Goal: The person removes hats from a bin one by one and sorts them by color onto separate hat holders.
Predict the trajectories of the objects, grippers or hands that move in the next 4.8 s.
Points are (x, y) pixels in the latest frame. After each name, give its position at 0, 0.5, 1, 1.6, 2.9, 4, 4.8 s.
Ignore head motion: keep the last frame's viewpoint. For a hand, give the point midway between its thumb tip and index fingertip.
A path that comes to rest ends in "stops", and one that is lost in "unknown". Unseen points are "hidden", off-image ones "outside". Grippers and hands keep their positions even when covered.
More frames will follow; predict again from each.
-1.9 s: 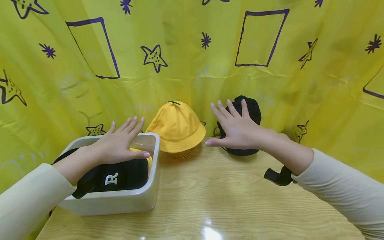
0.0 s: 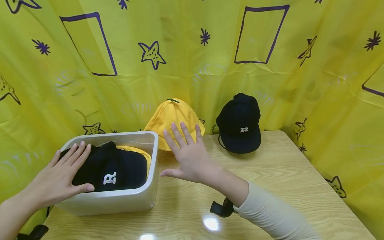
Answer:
white plastic bin: (106, 175) (106, 175) (106, 175) (106, 175) (111, 177) (117, 177) (125, 178)
dark cap with white block R: (113, 169) (113, 169) (113, 169) (113, 169) (121, 169) (127, 167) (134, 169)
black cap with gold gothic R: (78, 163) (78, 163) (78, 163) (78, 163) (82, 167) (88, 163) (93, 166)
left hand: (94, 167) (81, 170) (73, 172) (58, 177) (63, 179) (71, 182) (76, 183)
right hand: (164, 153) (154, 163) (141, 172) (135, 170) (144, 172) (154, 175) unknown

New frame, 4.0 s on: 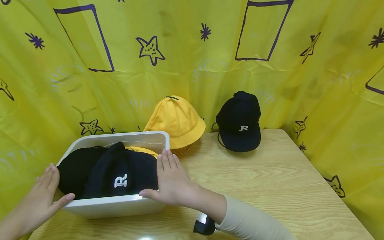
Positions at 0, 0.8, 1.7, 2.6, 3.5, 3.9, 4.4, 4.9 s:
white plastic bin: (115, 177) (122, 177) (138, 178) (155, 178) (169, 177) (176, 176) (180, 176) (190, 175)
dark cap with white block R: (122, 172) (130, 172) (143, 173) (160, 173) (175, 173) (182, 173) (186, 172) (196, 171)
black cap with gold gothic R: (78, 170) (85, 170) (101, 171) (119, 171) (134, 171) (141, 170) (144, 169) (155, 169)
left hand: (67, 181) (73, 182) (89, 182) (109, 182) (127, 182) (134, 182) (138, 179) (151, 177)

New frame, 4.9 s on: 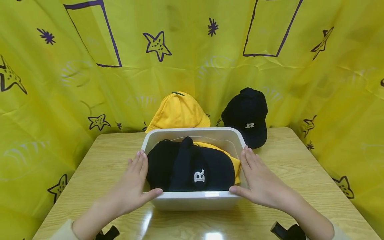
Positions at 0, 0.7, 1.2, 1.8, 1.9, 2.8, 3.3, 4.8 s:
white plastic bin: (194, 171) (207, 170) (217, 169) (222, 167) stops
dark cap with white block R: (201, 167) (214, 166) (224, 166) (229, 165) (229, 165) (231, 167) (231, 167) (227, 155)
black cap with gold gothic R: (161, 164) (173, 163) (185, 161) (191, 160) (192, 160) (186, 172) stops
left hand: (157, 172) (172, 172) (183, 171) (188, 170) (190, 170) (214, 169) (218, 174) (211, 136)
right hand: (239, 171) (252, 170) (264, 171) (269, 168) unknown

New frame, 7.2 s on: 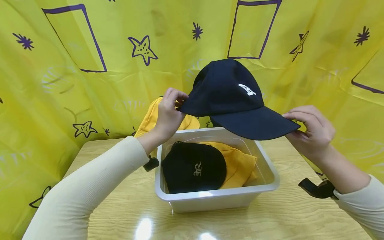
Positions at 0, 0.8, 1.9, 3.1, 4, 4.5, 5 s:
dark cap with white block R: (233, 99) (236, 77) (238, 67) (237, 96) (235, 107) stops
left hand: (190, 101) (217, 93) (238, 88) (238, 116) (234, 128) (236, 137) (223, 147)
right hand: (289, 117) (273, 98) (263, 87) (260, 113) (258, 130) (254, 136) (248, 147)

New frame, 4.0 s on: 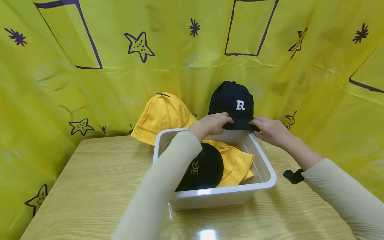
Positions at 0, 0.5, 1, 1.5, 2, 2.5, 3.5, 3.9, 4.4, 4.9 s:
black cap with gold gothic R: (200, 167) (200, 167) (200, 167) (200, 167) (200, 167) (192, 165) (191, 151) (185, 145) (186, 134) (188, 136)
left hand: (231, 126) (233, 135) (220, 146) (200, 151) (181, 152) (183, 156) (187, 139) (186, 126) (190, 111) (194, 108)
right hand: (255, 129) (251, 134) (245, 146) (242, 159) (243, 160) (243, 160) (243, 159) (243, 157) (232, 145) (231, 147)

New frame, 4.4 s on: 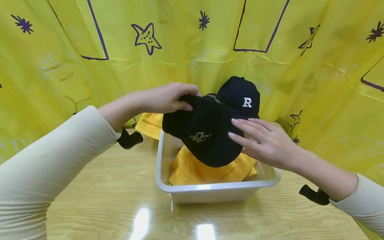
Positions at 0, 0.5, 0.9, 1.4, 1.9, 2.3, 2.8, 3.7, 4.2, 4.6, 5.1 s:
black cap with gold gothic R: (205, 129) (207, 131) (215, 132) (219, 129) (227, 106) (230, 103) (228, 100) (239, 78) (255, 39) (259, 26) (249, 41)
left hand: (198, 107) (203, 103) (205, 97) (196, 97) (185, 104) (175, 95) (183, 96) (235, 105) (245, 69) (245, 52) (241, 62)
right hand: (240, 142) (238, 144) (250, 146) (261, 144) (281, 125) (288, 122) (281, 121) (278, 97) (290, 60) (289, 47) (277, 58)

